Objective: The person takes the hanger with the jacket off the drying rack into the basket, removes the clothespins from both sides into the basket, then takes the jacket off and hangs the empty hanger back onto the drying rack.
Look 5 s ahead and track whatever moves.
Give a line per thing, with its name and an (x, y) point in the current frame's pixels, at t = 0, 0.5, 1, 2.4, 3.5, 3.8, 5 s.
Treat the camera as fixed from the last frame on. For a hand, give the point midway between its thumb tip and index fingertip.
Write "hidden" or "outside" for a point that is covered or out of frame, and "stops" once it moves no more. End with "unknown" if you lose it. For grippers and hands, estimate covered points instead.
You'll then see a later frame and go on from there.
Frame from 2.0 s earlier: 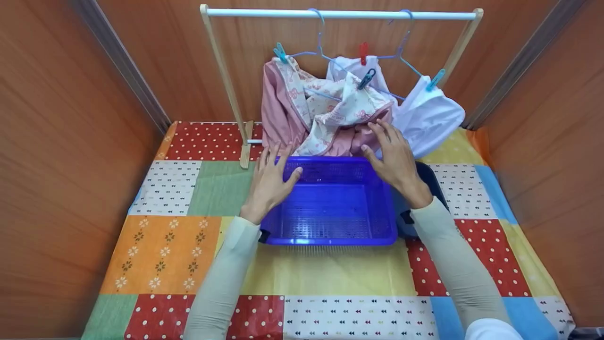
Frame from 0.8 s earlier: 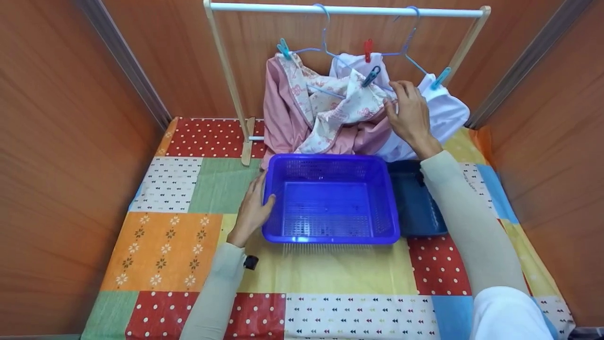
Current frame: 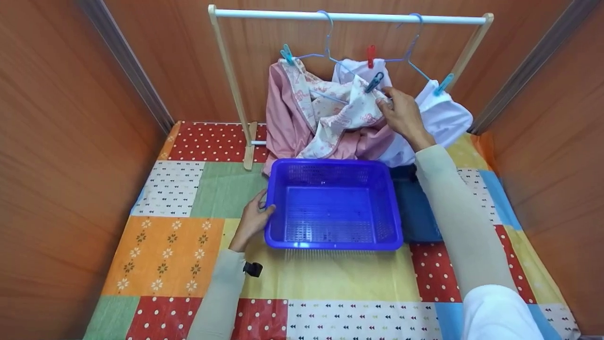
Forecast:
pink jacket with floral lining: (321, 117) (321, 117) (321, 116) (316, 113) (321, 117) (320, 118) (325, 134)
light blue wire hanger: (328, 62) (328, 62) (328, 62) (330, 52) (338, 69) (337, 75) (347, 118)
dark blue clothespin: (374, 82) (374, 83) (371, 85) (378, 76) (392, 95) (394, 100) (402, 135)
turquoise clothespin: (287, 55) (288, 54) (287, 54) (284, 41) (289, 56) (286, 62) (290, 109)
right hand: (375, 94) (370, 95) (366, 99) (373, 93) (387, 111) (387, 113) (396, 153)

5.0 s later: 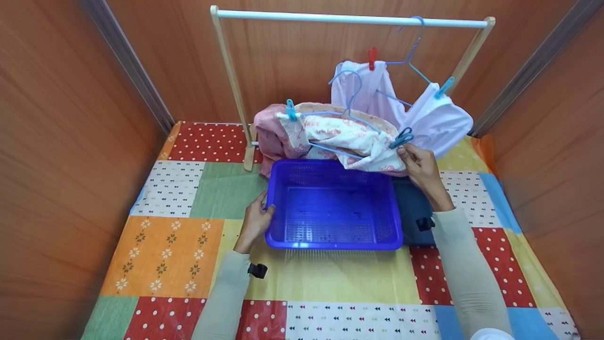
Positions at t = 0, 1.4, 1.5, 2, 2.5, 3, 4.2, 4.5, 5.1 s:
pink jacket with floral lining: (326, 136) (323, 158) stops
light blue wire hanger: (347, 120) (332, 162) (331, 162) (333, 166) stops
dark blue clothespin: (402, 138) (385, 169) (384, 169) (383, 173) stops
turquoise clothespin: (291, 110) (282, 163) (282, 164) (285, 169) stops
left hand: (265, 197) (265, 198) (265, 199) (265, 198) (258, 195) (264, 178) (274, 176) stops
right hand: (396, 156) (383, 183) (383, 185) (382, 188) (381, 188) (380, 189) (382, 185) (387, 178) (386, 173)

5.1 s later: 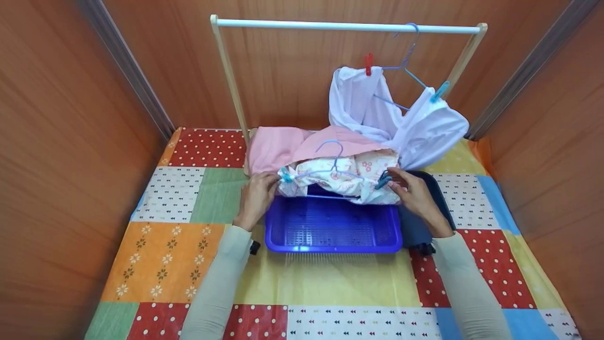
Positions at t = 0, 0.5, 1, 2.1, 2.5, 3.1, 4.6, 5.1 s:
dark blue clothespin: (383, 179) (383, 180) (382, 183) (395, 175) (409, 174) (420, 180) (415, 209) hidden
right hand: (385, 176) (382, 176) (380, 179) (391, 170) (406, 171) (416, 176) (416, 199) (415, 190)

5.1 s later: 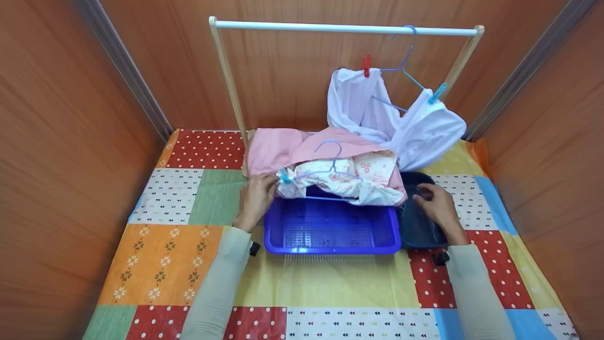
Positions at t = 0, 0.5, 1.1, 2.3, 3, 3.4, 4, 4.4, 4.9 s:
right hand: (413, 191) (407, 182) (394, 176) (327, 179) (292, 177) (282, 173) (277, 175) stops

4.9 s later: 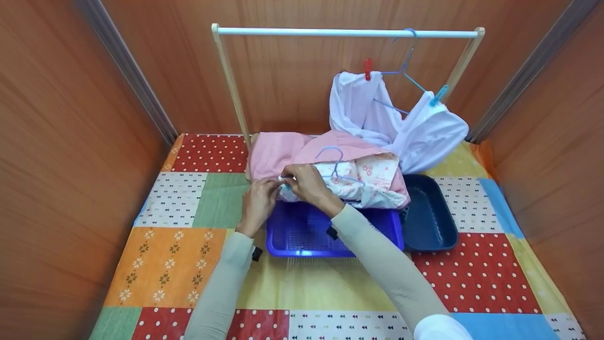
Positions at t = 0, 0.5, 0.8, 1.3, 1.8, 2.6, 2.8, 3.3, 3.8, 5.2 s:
turquoise clothespin: (286, 181) (286, 183) (285, 183) (286, 175) (300, 175) (355, 168) (364, 169) (389, 168) (408, 171) (423, 197)
right hand: (279, 180) (278, 177) (277, 176) (278, 176) (291, 177) (346, 169) (353, 168) (380, 166) (402, 169) (417, 194)

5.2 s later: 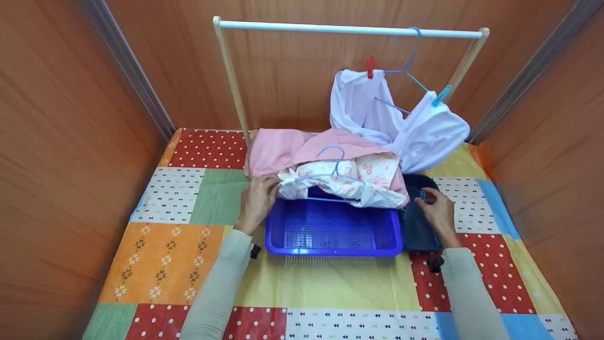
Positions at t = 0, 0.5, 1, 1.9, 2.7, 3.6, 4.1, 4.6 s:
turquoise clothespin: (422, 196) (411, 206) (409, 200) hidden hidden hidden hidden hidden
right hand: (416, 194) (414, 203) (416, 193) (395, 182) (364, 184) (360, 185) (369, 184) (379, 189)

